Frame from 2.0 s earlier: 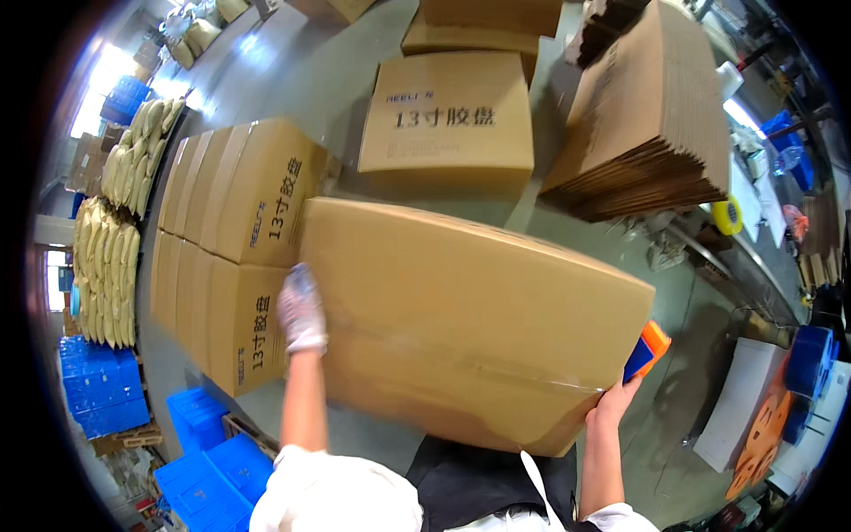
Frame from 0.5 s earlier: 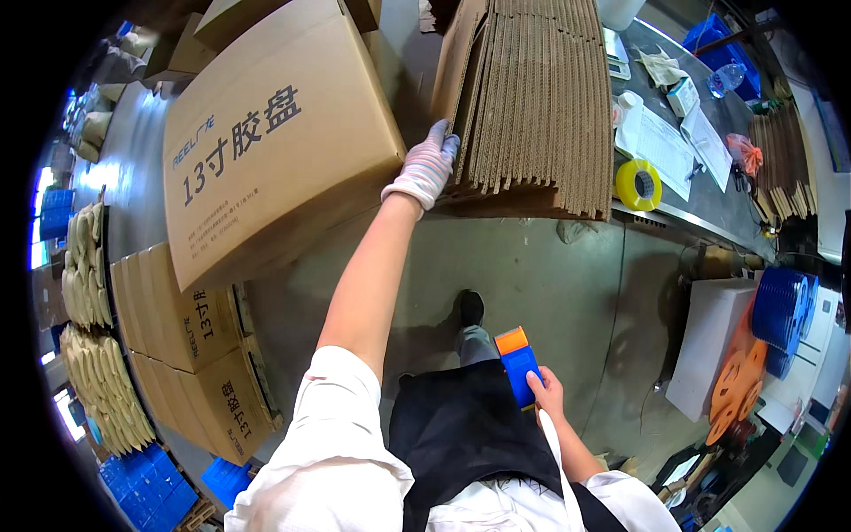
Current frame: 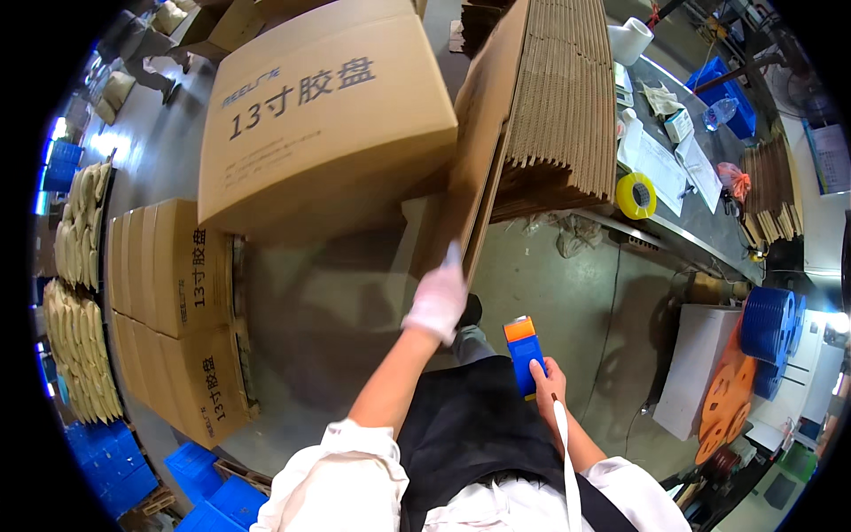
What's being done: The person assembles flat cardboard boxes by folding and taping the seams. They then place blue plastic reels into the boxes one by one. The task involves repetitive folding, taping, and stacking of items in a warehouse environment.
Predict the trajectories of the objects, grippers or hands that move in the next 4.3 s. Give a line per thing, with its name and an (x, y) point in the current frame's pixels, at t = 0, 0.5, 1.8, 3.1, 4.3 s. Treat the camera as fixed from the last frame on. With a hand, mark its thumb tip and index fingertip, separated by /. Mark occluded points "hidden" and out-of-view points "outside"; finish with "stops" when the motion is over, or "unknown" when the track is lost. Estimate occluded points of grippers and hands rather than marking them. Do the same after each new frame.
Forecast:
printed cardboard box: (472, 160) (407, 392) (466, 405) (463, 407) (441, 417)
orange and blue tape dispenser: (525, 355) (472, 369) (532, 403) (554, 405) (456, 410)
left hand: (456, 281)/(449, 246) (375, 530)/(367, 515) (421, 413)/(404, 384) (382, 380)/(370, 370) (361, 366)/(362, 369)
right hand: (532, 361)/(533, 365) (469, 367)/(470, 353) (504, 425)/(510, 405) (546, 426)/(539, 416) (457, 423)/(473, 406)

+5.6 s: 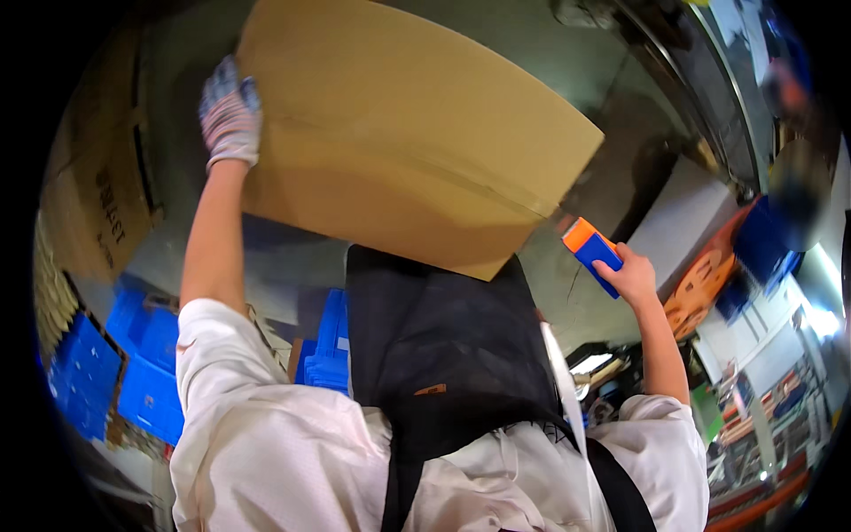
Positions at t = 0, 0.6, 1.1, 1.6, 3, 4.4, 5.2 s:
printed cardboard box: (412, 144) (390, 147) (397, 133) (382, 133) (709, 280) (706, 173) (717, 172)
orange and blue tape dispenser: (593, 254) (526, 199) (550, 217) (744, 49) hidden outside outside
left hand: (247, 80)/(227, 59) (526, 221)/(528, 209) (426, 170)/(441, 140) (216, 109)/(213, 108) unknown
right hand: (596, 263)/(614, 256) (530, 196)/(541, 202) (564, 216)/(557, 215) (750, 99)/(767, 104) (618, 394)/(618, 370) (608, 312)/(597, 304) (745, 244)/(742, 233)

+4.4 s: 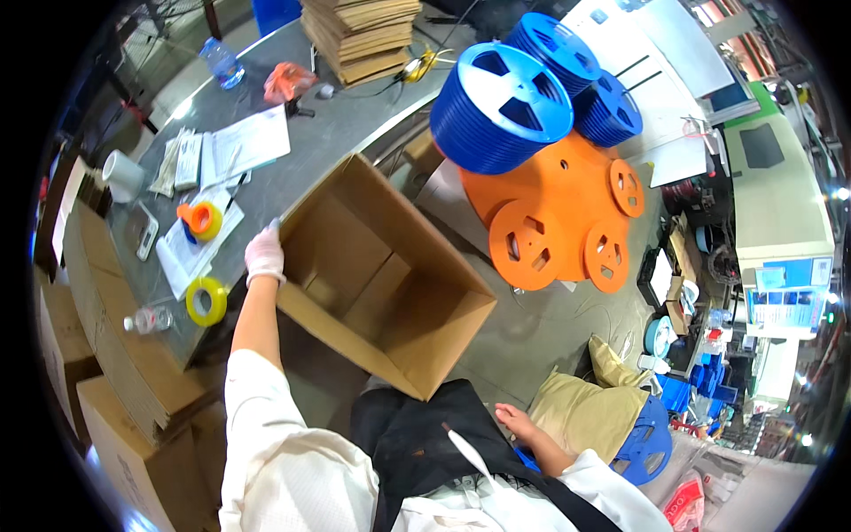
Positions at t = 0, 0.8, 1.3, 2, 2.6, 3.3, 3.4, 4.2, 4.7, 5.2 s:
stack of blue plastic reels: (508, 101) (497, 104) (493, 110) (560, 211) (579, 257) (594, 253) (589, 254) (581, 262) (578, 252) (595, 247)
small bunch of blue plastic reels: hidden hidden hidden hidden hidden hidden hidden (442, 334) (354, 368) (511, 283)
left hand: (270, 239)/(275, 223) (424, 418)/(397, 405) (449, 418)/(428, 413) (412, 382)/(395, 370) (556, 272)/(527, 233) (549, 345)/(564, 318) (543, 347)/(559, 324) (433, 447)/(426, 422) (428, 399)/(416, 395) (526, 359)/(539, 337)
right hand: (496, 412)/(495, 406) (486, 175)/(481, 165) (486, 168)/(485, 164) (662, 201)/(636, 199) (708, 300)/(685, 304) (700, 259)/(674, 252) (696, 256)/(670, 249) (683, 273)/(661, 266) (711, 282)/(693, 282) (704, 253)/(682, 252)

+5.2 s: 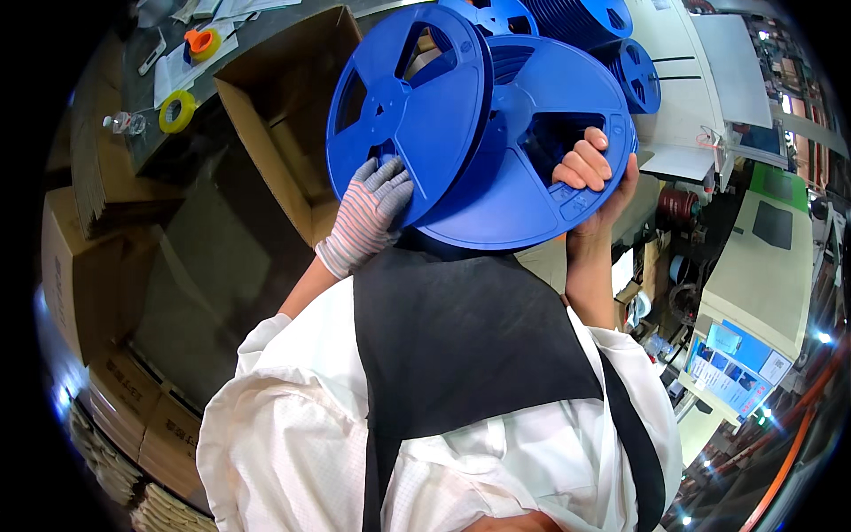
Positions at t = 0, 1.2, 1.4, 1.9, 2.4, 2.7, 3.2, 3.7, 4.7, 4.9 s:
stack of blue plastic reels: (529, 144) (534, 155) (519, 135) (558, 150) (526, 157) (530, 168) (525, 154) (534, 143) (522, 158) (522, 150)
small bunch of blue plastic reels: (406, 117) (274, 127) (259, 125) (423, 116) (406, 85) (300, 110) (249, 127) (320, 116) (392, 118) (382, 114)
left hand: (397, 205)/(416, 183) (213, 213)/(238, 183) (307, 183)/(293, 170) (406, 213)/(422, 199) (357, 178)/(362, 158) (235, 197)/(252, 179) (207, 214)/(236, 180) (344, 227)/(341, 190) (392, 213)/(400, 190) (363, 208)/(372, 176)
right hand: (637, 160)/(607, 146) (624, 188)/(604, 171) (636, 196)/(615, 179) (643, 158)/(611, 143) (596, 132)/(567, 120) (606, 167)/(584, 153) (625, 184)/(603, 175) (665, 214)/(643, 203) (641, 133)/(600, 119) (573, 102)/(540, 94)

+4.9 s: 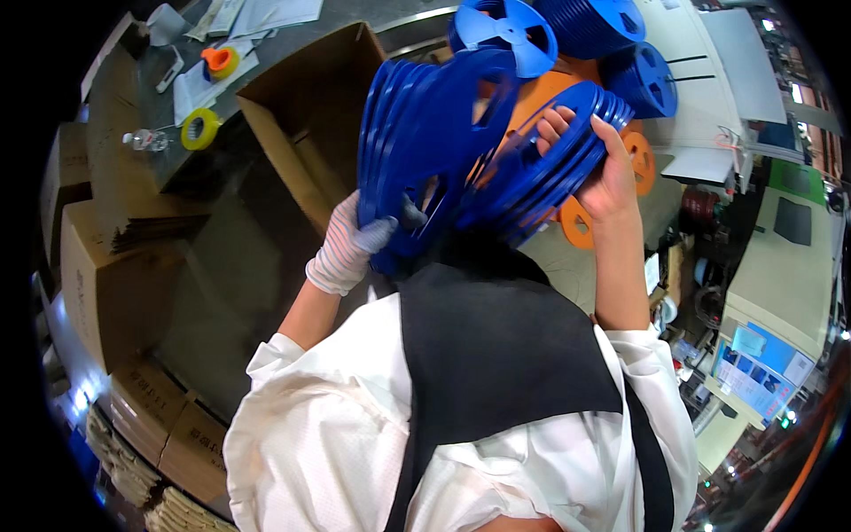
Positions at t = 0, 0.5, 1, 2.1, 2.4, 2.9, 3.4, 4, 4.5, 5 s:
printed cardboard box: (312, 122) (312, 122) (312, 122) (312, 122) (352, 122) (343, 137) (334, 119) stops
stack of blue plastic reels: (548, 166) (550, 190) (571, 195) (589, 219) (579, 204) (564, 159) (552, 132) (527, 159) (537, 158) (523, 148)
small bunch of blue plastic reels: (428, 153) (309, 168) (360, 142) (345, 147) stops
left hand: (396, 226)/(404, 195) (248, 256)/(247, 224) (341, 166)/(340, 150) (348, 165)/(354, 160) (340, 207)/(342, 205) (327, 214)/(320, 204) (342, 125)/(327, 96) (496, 152)/(491, 95) (376, 124)/(359, 100) (420, 163)/(426, 135)
right hand: (595, 118)/(563, 110) (616, 180)/(599, 171) (628, 204)/(612, 191) (637, 239)/(624, 232) (652, 233)/(627, 227) (676, 225)/(645, 221) (696, 217)/(660, 217) (674, 228)/(629, 234) (677, 214)/(634, 217) (564, 191)/(526, 173)

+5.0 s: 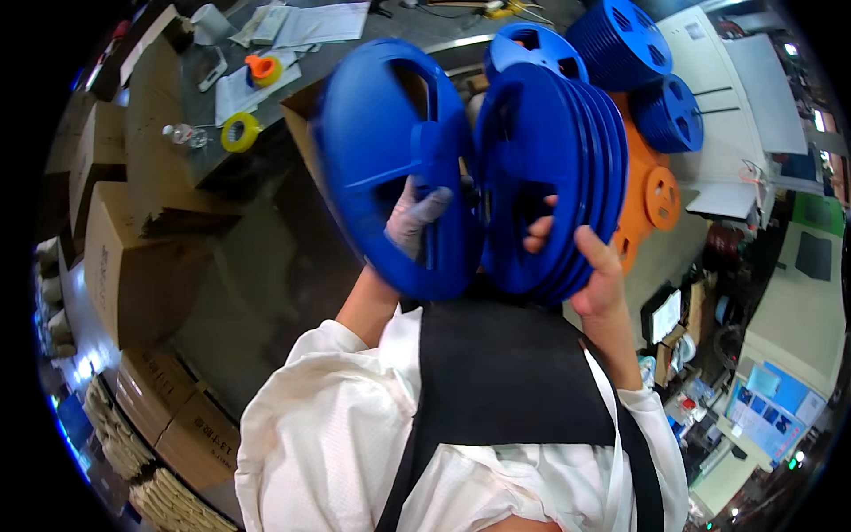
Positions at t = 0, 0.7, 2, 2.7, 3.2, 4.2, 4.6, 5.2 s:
stack of blue plastic reels: (548, 184) (556, 192) (559, 208) (533, 184) (538, 196) (530, 178) (528, 184) (544, 198)
blue plastic reel: (396, 166) (357, 178) (368, 201) (370, 179) stops
left hand: (451, 193)/(458, 165) (348, 191)/(357, 183) (355, 206)/(365, 207) (549, 184)/(533, 124) (372, 178)/(355, 163) (446, 195)/(458, 164) (495, 223)/(510, 190) (533, 227)/(549, 180)
right hand: (584, 226)/(550, 207) (668, 249)/(630, 233) (674, 245)/(642, 241) (670, 248)/(625, 252) (671, 261)/(631, 260) (681, 251)/(634, 254) (671, 250)/(625, 250) (665, 261)/(623, 262)

